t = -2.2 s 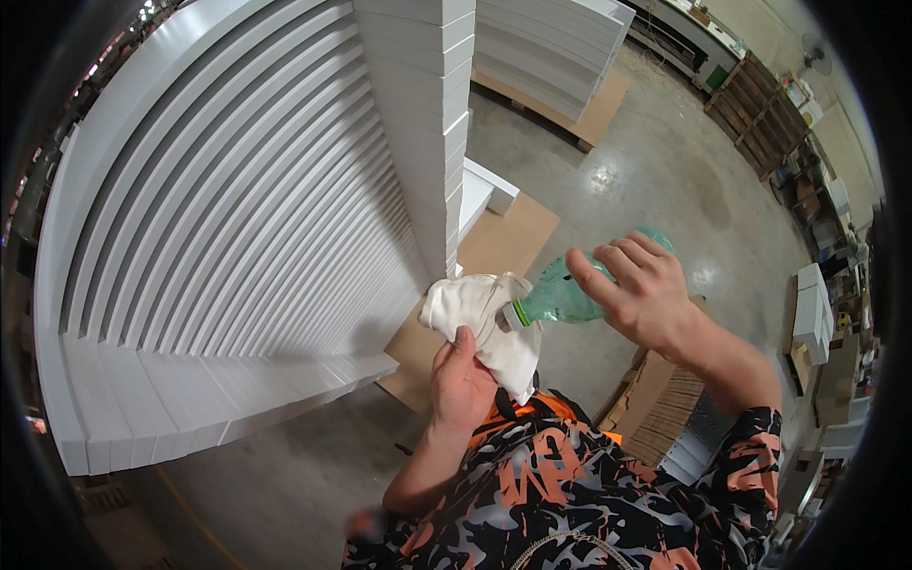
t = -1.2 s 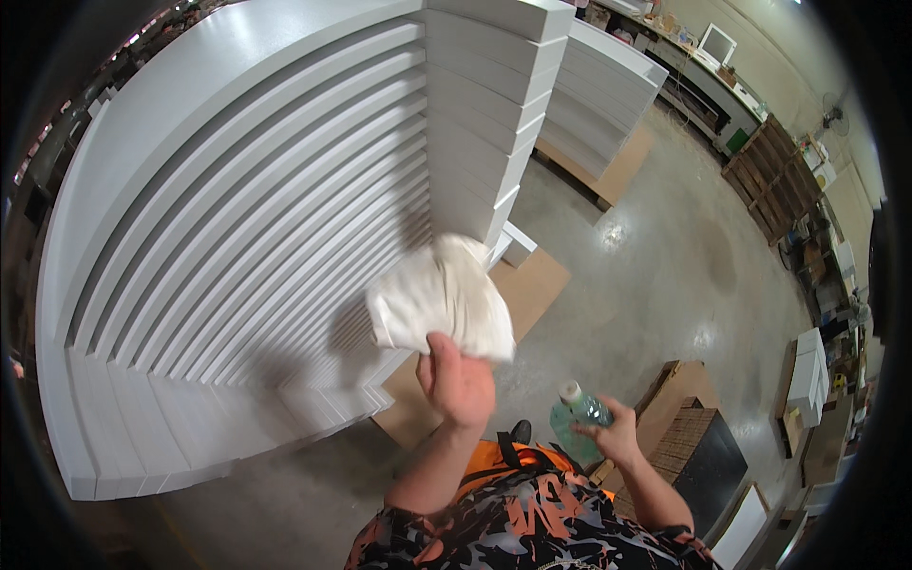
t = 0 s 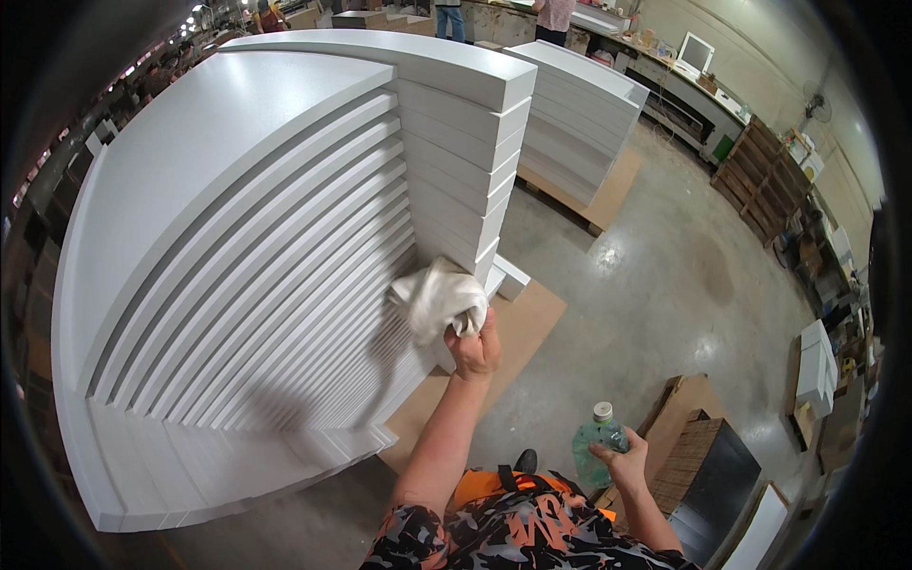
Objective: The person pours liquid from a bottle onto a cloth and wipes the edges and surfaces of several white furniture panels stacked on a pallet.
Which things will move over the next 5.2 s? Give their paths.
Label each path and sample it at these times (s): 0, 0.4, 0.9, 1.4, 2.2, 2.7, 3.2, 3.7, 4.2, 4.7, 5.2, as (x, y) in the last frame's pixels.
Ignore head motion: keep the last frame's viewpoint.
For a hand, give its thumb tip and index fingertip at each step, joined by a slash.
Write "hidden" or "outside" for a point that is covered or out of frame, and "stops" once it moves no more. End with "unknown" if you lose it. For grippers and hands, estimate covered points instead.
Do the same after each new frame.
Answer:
white cloth: (439, 299) (442, 297) (423, 260) (521, 425) (523, 433) (520, 437) (482, 453) (467, 441) (503, 443) (459, 509) (438, 532)
green plastic bottle: (598, 445) (596, 445) (595, 449) (587, 454) (589, 449) (583, 443) (537, 462) (534, 424) (536, 464) (511, 546) outside
left hand: (489, 302)/(479, 282) (484, 292)/(477, 276) (470, 268)/(465, 261) (503, 410)/(515, 417) (510, 422)/(516, 418) (504, 430)/(511, 424) (478, 453)/(485, 444) (459, 437)/(422, 425) (553, 466)/(520, 461) (513, 544)/(481, 535) outside/(426, 556)
right hand: (594, 447)/(603, 434) (591, 449)/(601, 435) (590, 451)/(600, 438) (580, 456)/(593, 437) (582, 455)/(592, 434) (575, 452)/(582, 427) (539, 469)/(537, 442) (533, 435)/(527, 406) (558, 462)/(526, 446) (548, 528)/(488, 522) (468, 543)/(433, 539)

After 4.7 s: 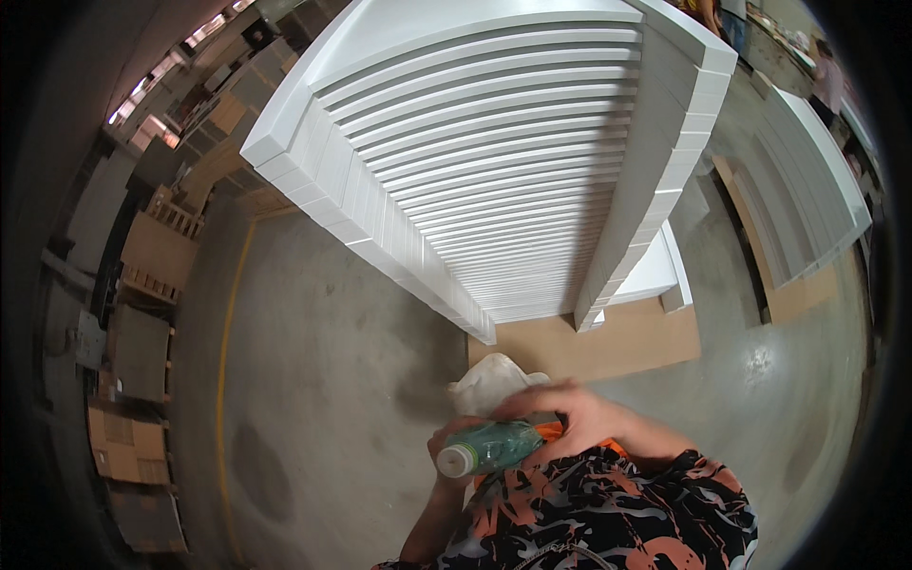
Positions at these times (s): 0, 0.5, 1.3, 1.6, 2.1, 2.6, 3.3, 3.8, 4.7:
white cloth: (493, 385) (461, 387) (457, 324) (461, 318) (446, 315) (443, 318) (434, 227) (368, 218) (358, 213)
green plastic bottle: (493, 446) (434, 432) (371, 352) (371, 342) (357, 334) (356, 323) (350, 412) (369, 440) (333, 298)
left hand: (495, 450)/(484, 421) (414, 416)/(431, 404) (346, 377)/(351, 338) (343, 365)/(353, 325) (322, 362)/(338, 315) (312, 347)/(334, 308) (347, 404)/(327, 404) (363, 438)/(339, 429) (313, 282)/(316, 264)
right hand: (532, 455)/(504, 401) (471, 413)/(451, 392) (460, 305)/(448, 315) (462, 297)/(448, 307) (446, 304)/(433, 310) (441, 298)/(427, 314) (446, 219)/(431, 231) (356, 253)/(350, 211) (370, 255)/(344, 216)

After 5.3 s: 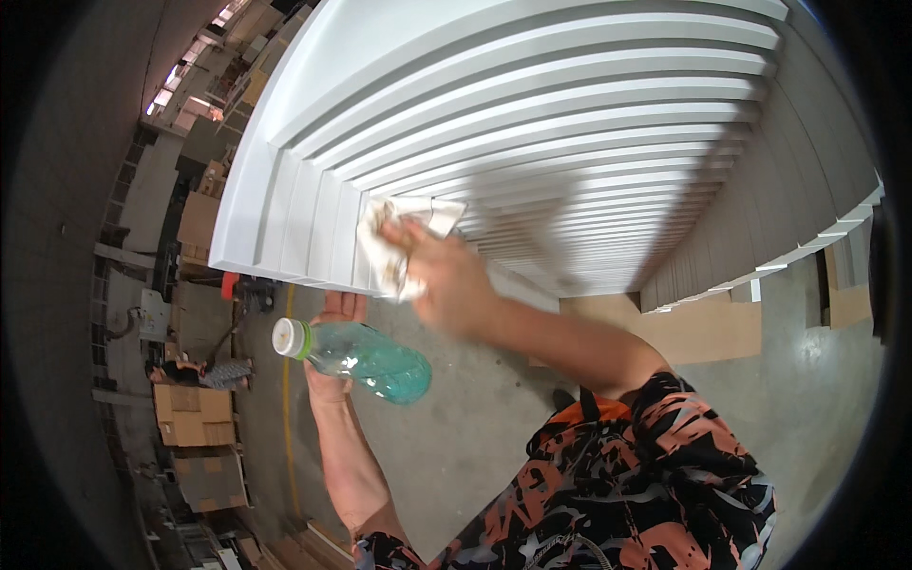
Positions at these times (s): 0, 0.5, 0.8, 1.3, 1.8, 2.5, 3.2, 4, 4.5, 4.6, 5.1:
white cloth: (399, 242) (511, 351) (486, 399) hidden hidden (453, 434) (460, 440) (491, 369) (515, 357) (502, 380) (498, 392)
green plastic bottle: (362, 358) (442, 413) (494, 452) (508, 475) (513, 485) (508, 470) (509, 477) (516, 445) (464, 432) (457, 431) (430, 419)
left hand: (331, 339)/(342, 316) (442, 418)/(426, 388) (499, 441)/(494, 429) (484, 446)/(477, 435) (525, 454)/(510, 442) (333, 342)/(292, 329) (261, 245)/(264, 259) (520, 432)/(499, 396) (468, 434)/(440, 406) (454, 436)/(438, 412) (411, 436)/(413, 408)
right hand: (407, 308)/(367, 272) (510, 349)/(502, 342) (484, 439)/(487, 416) (450, 456)/(442, 437) (451, 487)/(437, 470) (463, 461)/(464, 442) (467, 465)/(472, 445) (484, 398)/(489, 384) (511, 367)/(502, 372) (498, 386)/(491, 394) (501, 389)/(490, 388)

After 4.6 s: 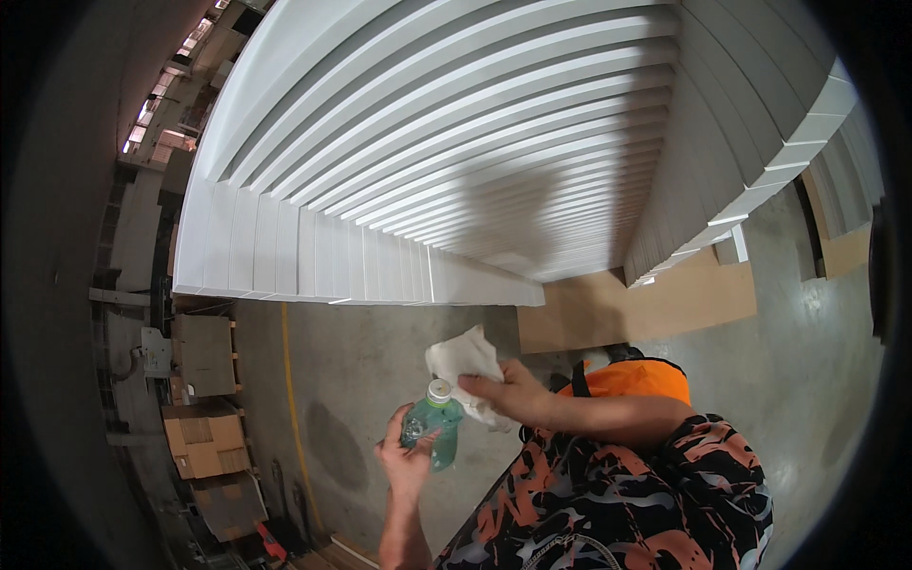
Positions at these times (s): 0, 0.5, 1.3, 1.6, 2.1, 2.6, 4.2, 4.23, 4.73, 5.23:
white cloth: (467, 370) (466, 383) (438, 312) (341, 256) (387, 261) (432, 271) (606, 402) (603, 402) (575, 393) (558, 391)
green plastic bottle: (433, 425) (405, 415) (422, 442) (428, 458) (429, 451) (431, 443) (551, 449) (549, 450) (496, 433) (477, 415)
left hand: (432, 430)/(412, 407) (389, 434)/(386, 406) (417, 437)/(400, 432) (424, 455)/(405, 448) (424, 447)/(407, 438) (428, 441)/(406, 430) (538, 468)/(534, 447) (536, 468)/(532, 447) (474, 459)/(475, 425) (453, 438)/(461, 409)
right hand: (462, 376)/(460, 385) (467, 379)/(460, 379) (444, 310)/(432, 309) (333, 308)/(314, 264) (384, 316)/(368, 274) (413, 315)/(402, 277) (615, 407)/(597, 401) (612, 406)/(595, 400) (586, 389)/(563, 386) (564, 388)/(544, 383)

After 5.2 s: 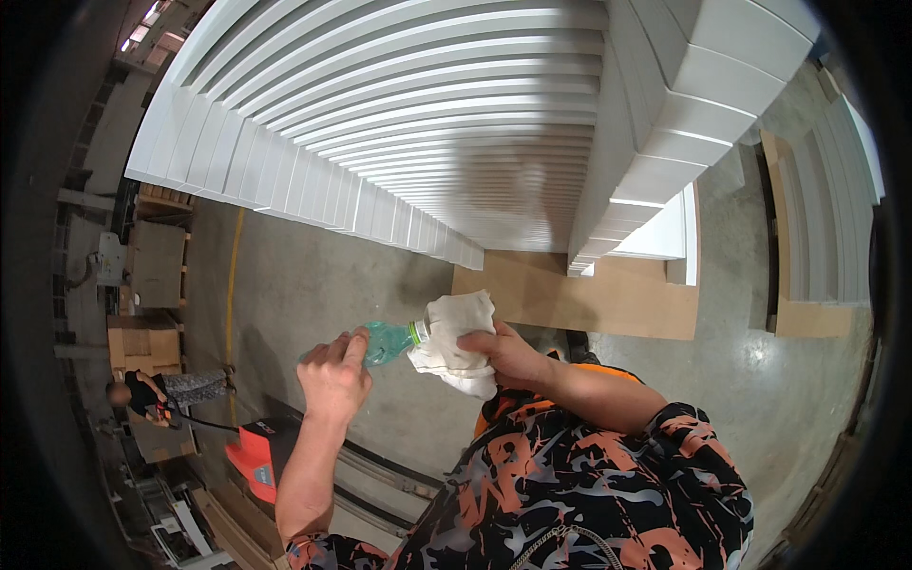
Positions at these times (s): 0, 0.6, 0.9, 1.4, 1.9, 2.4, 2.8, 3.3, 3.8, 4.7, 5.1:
white cloth: (456, 342) (444, 348) (445, 345) (456, 324) (413, 232) (403, 252) (410, 241) (433, 226) (404, 222) (409, 224) (410, 206)
green plastic bottle: (373, 345) (358, 345) (363, 348) (407, 380) (394, 426) (396, 422) (438, 369) (451, 331) (441, 331) (447, 325) (446, 323)
left hand: (348, 363)/(359, 335) (342, 364)/(353, 333) (349, 368)/(355, 337) (406, 383)/(384, 370) (389, 431)/(369, 416) (390, 426)/(369, 411) (428, 373)/(416, 363) (449, 333)/(437, 325) (441, 332)/(426, 326) (444, 326)/(431, 318) (443, 325)/(428, 318)
right hand: (461, 341)/(445, 331) (452, 337)/(437, 328) (451, 336)/(438, 327) (466, 317)/(454, 310) (398, 254)/(400, 231) (395, 277)/(395, 242) (409, 267)/(399, 237) (429, 240)/(421, 229) (393, 245)/(386, 221) (409, 250)/(397, 222) (410, 229)/(403, 197)

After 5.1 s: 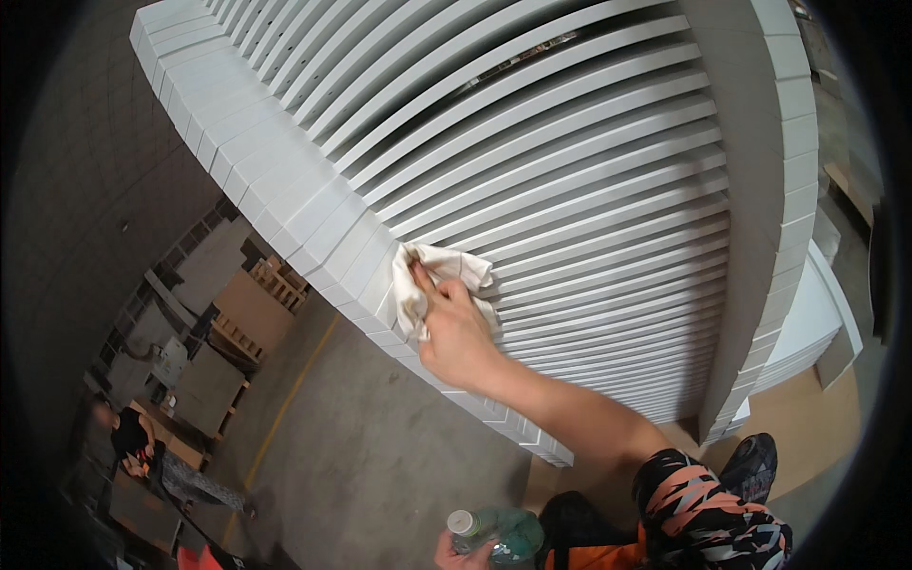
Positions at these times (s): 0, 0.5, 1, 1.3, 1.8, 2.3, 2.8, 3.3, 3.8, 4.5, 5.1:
white cloth: (435, 285) (526, 433) (518, 464) (507, 470) (499, 477) (495, 422) (360, 213) (365, 248) (368, 235) (481, 378) (454, 370)
green plastic bottle: (499, 536) (429, 500) (416, 466) (406, 458) (396, 449) (410, 489) (437, 530) (450, 531) (460, 531) (484, 526) (498, 536)
left hand: (491, 538)/(466, 525) (417, 512)/(408, 486) (390, 488)/(402, 458) (383, 478)/(396, 448) (377, 466)/(391, 437) (405, 492)/(387, 474) (437, 528)/(410, 518) (444, 529)/(416, 517) (456, 531)/(428, 519) (484, 527)/(459, 513) (497, 537)/(468, 525)
right hand: (433, 333)/(421, 264) (545, 432)/(512, 415) (531, 455)/(504, 440) (521, 455)/(495, 443) (515, 453)/(486, 446) (520, 395)/(480, 388) (348, 250)/(329, 205) (381, 292)/(353, 244) (374, 292)/(341, 242) (489, 411)/(466, 364) (462, 408)/(436, 355)

